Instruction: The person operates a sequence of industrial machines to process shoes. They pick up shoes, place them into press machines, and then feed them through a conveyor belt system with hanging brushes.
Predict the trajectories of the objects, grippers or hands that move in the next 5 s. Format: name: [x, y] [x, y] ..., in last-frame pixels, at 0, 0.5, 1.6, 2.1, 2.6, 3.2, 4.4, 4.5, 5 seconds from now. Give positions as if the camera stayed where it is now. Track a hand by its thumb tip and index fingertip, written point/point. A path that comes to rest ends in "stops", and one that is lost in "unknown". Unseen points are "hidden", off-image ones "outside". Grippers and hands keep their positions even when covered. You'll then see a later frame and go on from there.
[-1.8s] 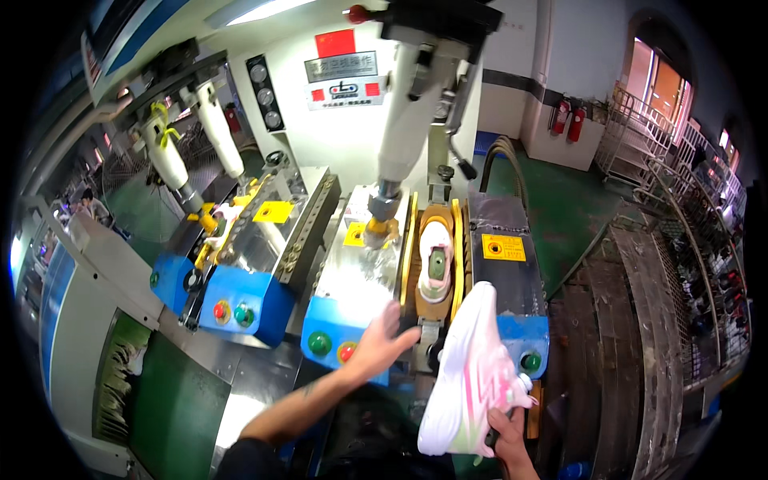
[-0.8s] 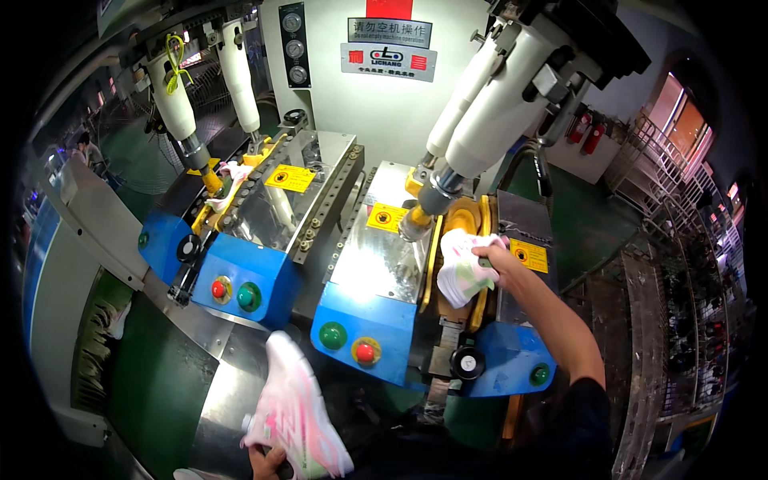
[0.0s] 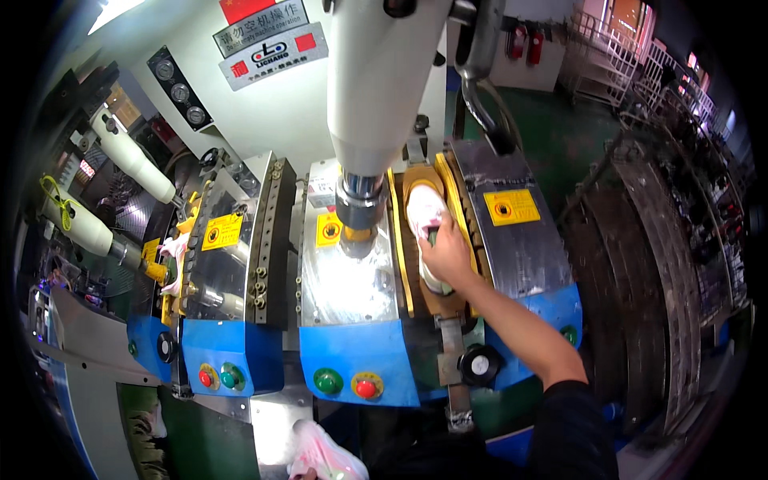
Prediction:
pink and white sneaker: [428, 230] [410, 233] stops
pink and white sneaker: [326, 455] [327, 443] outside outside outside hidden hidden hidden hidden
pink and white sneaker: [156, 420] [156, 420] [156, 420] [156, 420] [156, 420] [156, 420] [156, 420] [156, 420] [158, 397]
left hand: [314, 474]/[315, 469] [319, 456]/[320, 448] outside outside outside unknown
right hand: [427, 240]/[448, 215] [331, 354]/[331, 319] outside/[311, 453] outside outside unknown

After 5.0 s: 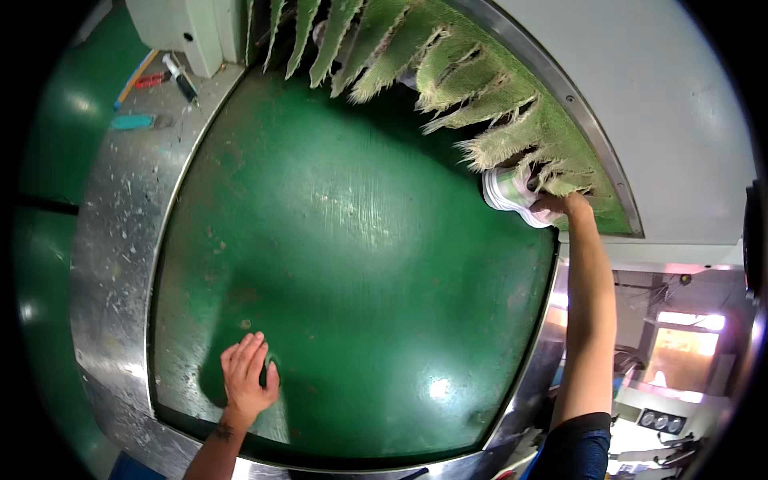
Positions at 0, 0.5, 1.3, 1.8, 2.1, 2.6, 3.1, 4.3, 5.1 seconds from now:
pink and white sneaker: hidden hidden [604, 443] [594, 412] [613, 422] [537, 414] [557, 426] outside outside
pink and white sneaker: [518, 194] outside outside outside [580, 476] [595, 416] [593, 409] [610, 414] [610, 414]
pink and white sneaker: hidden hidden hidden hidden hidden hidden hidden [602, 403] [445, 134]
left hand: [265, 373]/[259, 352] [309, 386]/[295, 369] outside/[523, 477] [583, 401]/[598, 387] [605, 401]/[603, 391] [487, 443]/[488, 419] [515, 449]/[513, 432] outside [271, 354]/[249, 329]
right hand: [520, 196]/[528, 176] outside/[460, 458] outside outside outside [594, 406]/[588, 407] [589, 399]/[587, 406] outside [384, 255]/[394, 222]

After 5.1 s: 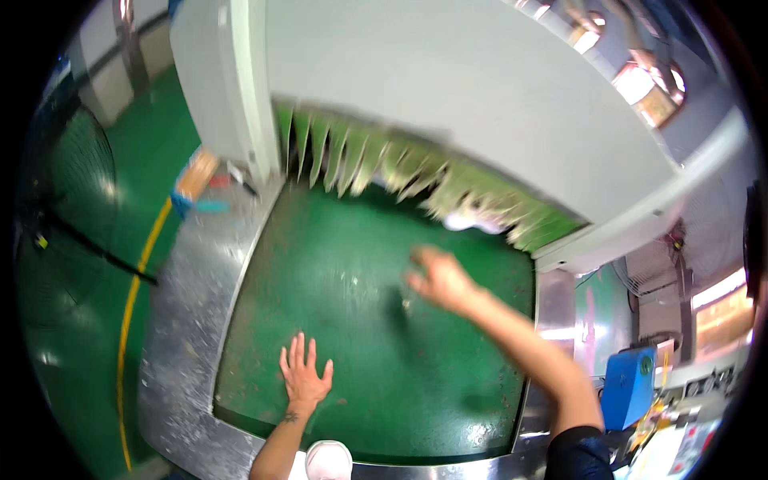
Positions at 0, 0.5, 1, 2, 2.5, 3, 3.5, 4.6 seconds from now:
pink and white sneaker: [435, 185] [406, 158] [403, 413] hidden hidden hidden outside hidden
left hand: [325, 363]/[308, 340] [328, 366]/[313, 341] [323, 356]/[308, 336] outside outside unknown
right hand: [410, 272]/[415, 251] [408, 143]/[425, 131] [423, 408]/[428, 391] outside unknown

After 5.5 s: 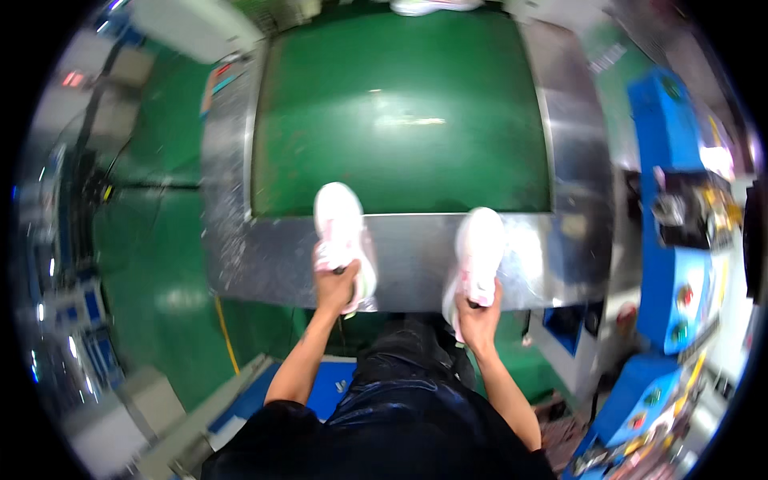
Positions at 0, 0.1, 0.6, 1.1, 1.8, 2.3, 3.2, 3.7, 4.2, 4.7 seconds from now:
pink and white sneaker: [476, 266] [479, 265] outside outside hidden hidden hidden hidden hidden hidden
pink and white sneaker: [342, 246] [341, 242] [562, 328] outside hidden hidden hidden hidden hidden hidden
pink and white sneaker: [719, 215] [719, 215] [719, 215] [719, 215] [719, 215] [719, 215] [719, 215] [719, 215] [719, 215] [717, 191]
pink and white sneaker: [434, 5] [434, 5] [434, 5] [434, 5] [434, 5] [434, 5] [469, 175] [621, 279] [692, 331] [704, 279]
left hand: [357, 266]/[332, 242] [346, 257]/[336, 239] [524, 342]/[550, 305] outside [405, 459]/[417, 462] [334, 146]/[327, 132] [361, 132]/[356, 143] [524, 274]/[551, 243] [679, 202]/[680, 168] [699, 169]/[696, 165]
right hand: [454, 295]/[483, 278] [460, 289]/[482, 272] [514, 461]/[542, 449] outside outside [418, 144]/[428, 110] [481, 192]/[506, 186] [554, 361]/[586, 311] [634, 360]/[634, 346] [665, 322]/[665, 320]

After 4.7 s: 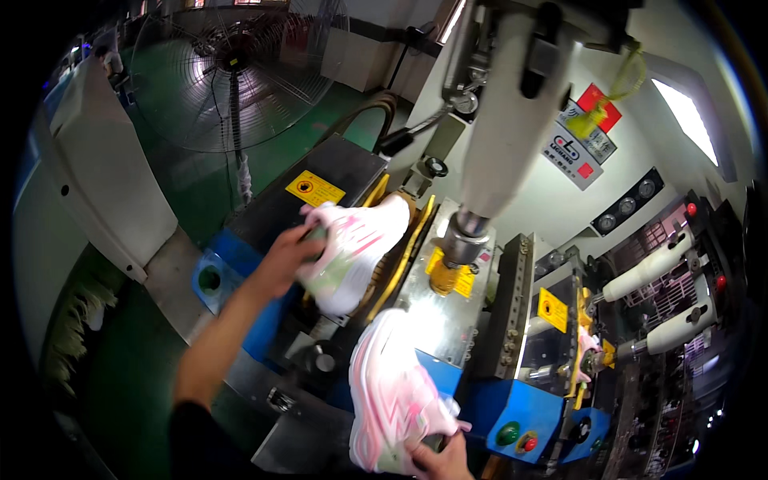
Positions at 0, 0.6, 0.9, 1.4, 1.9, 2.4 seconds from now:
pink and white sneaker: [352, 252] [208, 424] [231, 405] [275, 467] outside outside
pink and white sneaker: [396, 398] [367, 254] [381, 252] [397, 299] stops
left hand: [326, 249]/[331, 233] [202, 461]/[200, 446] [220, 453]/[213, 436] outside/[247, 479] outside outside
right hand: [411, 443]/[426, 418] [361, 245]/[392, 242] [360, 245]/[388, 245] [384, 449]/[400, 406] outside outside

